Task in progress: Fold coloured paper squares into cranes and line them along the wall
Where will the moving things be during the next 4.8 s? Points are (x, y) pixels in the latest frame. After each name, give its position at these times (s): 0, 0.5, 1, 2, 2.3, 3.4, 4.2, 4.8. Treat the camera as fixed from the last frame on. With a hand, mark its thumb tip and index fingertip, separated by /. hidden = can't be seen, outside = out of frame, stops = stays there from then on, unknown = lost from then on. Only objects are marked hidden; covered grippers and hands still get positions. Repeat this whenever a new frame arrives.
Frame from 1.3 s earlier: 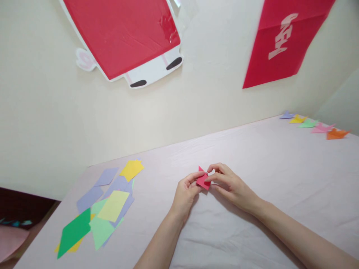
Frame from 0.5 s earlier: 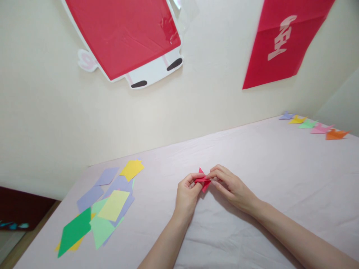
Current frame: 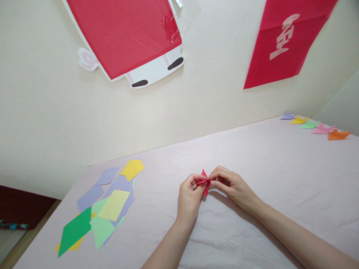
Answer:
red paper crane: (205, 182) (205, 183) (207, 184) (210, 185) (210, 188) (212, 183) (212, 183) (215, 184)
left hand: (208, 181)/(207, 180) (209, 180)/(207, 182) (207, 180)/(210, 184) (212, 189)/(213, 177) (213, 191)/(213, 176) (213, 181)/(211, 181) (217, 182)/(217, 189) (219, 181)/(219, 190)
right hand: (210, 181)/(208, 184) (209, 181)/(209, 185) (209, 182)/(211, 185) (212, 184)/(206, 181) (214, 183)/(207, 188) (218, 172)/(215, 172) (213, 175)/(219, 185) (215, 174)/(221, 185)

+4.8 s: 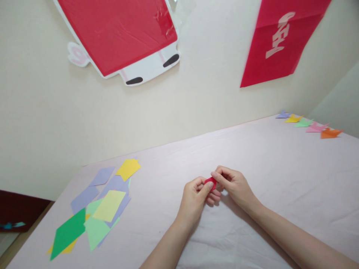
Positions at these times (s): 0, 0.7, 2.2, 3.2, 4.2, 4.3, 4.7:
red paper crane: (211, 183) (210, 186) (209, 186) (204, 184) stops
left hand: (215, 180)/(215, 189) (215, 190)/(215, 193) (206, 179)/(208, 191) (210, 186)/(207, 179) (203, 182)/(202, 183) (203, 182)/(204, 181) (204, 182)/(207, 184)
right hand: (211, 173)/(217, 184) (210, 172)/(217, 182) (206, 183)/(208, 185) (208, 182)/(210, 188) (211, 178)/(210, 180) (211, 177)/(210, 181) (211, 178)/(212, 183)

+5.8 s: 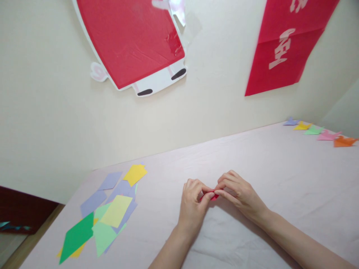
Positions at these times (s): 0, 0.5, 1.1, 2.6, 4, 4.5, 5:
red paper crane: (213, 196) (207, 184) (212, 186) (211, 191) (214, 192) stops
left hand: (213, 191)/(215, 198) (203, 183)/(204, 188) (209, 188)/(210, 190) (213, 187)/(213, 193) (211, 188)/(212, 190) stops

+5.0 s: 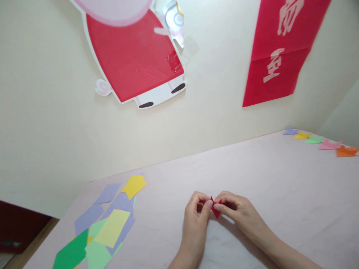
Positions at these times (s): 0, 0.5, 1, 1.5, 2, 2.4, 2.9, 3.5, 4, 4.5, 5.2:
red paper crane: (215, 208) (218, 206) (218, 205) (218, 200) (218, 201) (221, 197) (224, 203) (221, 204) (219, 203) (220, 200) (218, 204)
left hand: (211, 200)/(213, 205) (213, 199)/(215, 207) (214, 201)/(215, 213) (217, 204)/(216, 208) (215, 201)/(217, 209) (219, 204)/(223, 217) (224, 210)/(228, 220) (217, 203)/(220, 211) (214, 202)/(215, 203) (216, 203)/(215, 205) (213, 201)/(213, 207)
right hand: (214, 205)/(217, 215) (214, 201)/(222, 213) (215, 199)/(221, 210) (218, 200)/(219, 206) (216, 199)/(219, 208) (220, 194)/(223, 202) (223, 192)/(227, 203) (218, 198)/(220, 202) (217, 200)/(217, 204) (216, 202)/(215, 207) (219, 202)/(213, 204)

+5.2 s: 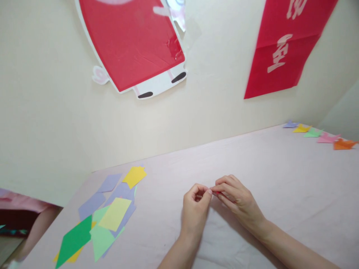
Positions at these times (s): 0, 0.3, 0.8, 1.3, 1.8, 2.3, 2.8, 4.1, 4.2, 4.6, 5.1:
red paper crane: (216, 192) (217, 191) (220, 192) (220, 191) (225, 188) (215, 191) (212, 190) (213, 191) (212, 190) (211, 185) (211, 187)
left hand: (211, 190)/(211, 195) (212, 189)/(212, 196) (215, 191)/(214, 196) (215, 193)/(215, 196) (222, 198)/(222, 198) (211, 188)/(210, 196) (208, 186)/(206, 194) (213, 190)/(211, 197) (213, 190)/(212, 196) (212, 190)/(211, 192) (212, 191)/(205, 189)
right hand: (216, 190)/(211, 193) (216, 190)/(211, 193) (216, 192)/(212, 196) (216, 189)/(217, 194) (217, 186)/(221, 193) (217, 185)/(218, 183) (218, 192)/(214, 192) (216, 188)/(216, 181) (215, 189)/(215, 188) (215, 189)/(216, 191) (213, 189)/(218, 186)

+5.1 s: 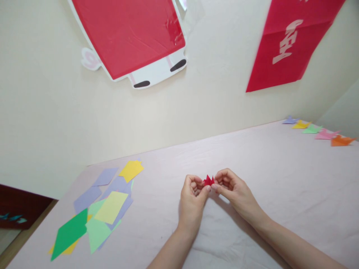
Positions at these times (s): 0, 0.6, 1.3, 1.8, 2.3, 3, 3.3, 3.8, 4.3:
red paper crane: (209, 182) (215, 189) (218, 184) (218, 188) (219, 187) (216, 186) (219, 181) (212, 182) (212, 180)
left hand: (210, 185)/(202, 183) (211, 192)/(210, 182) (217, 186)/(213, 182) (223, 192)/(219, 201) (219, 189)/(220, 196) (218, 190)/(220, 195) (215, 188)/(217, 194) (215, 188)/(213, 194) (214, 187)/(214, 192)
right hand: (211, 184)/(216, 181) (212, 185)/(217, 192) (217, 177)/(220, 187) (217, 180)/(222, 190) (217, 177)/(222, 190) (215, 179)/(221, 189) (217, 176)/(221, 185) (215, 179)/(221, 190) (218, 180)/(217, 180)

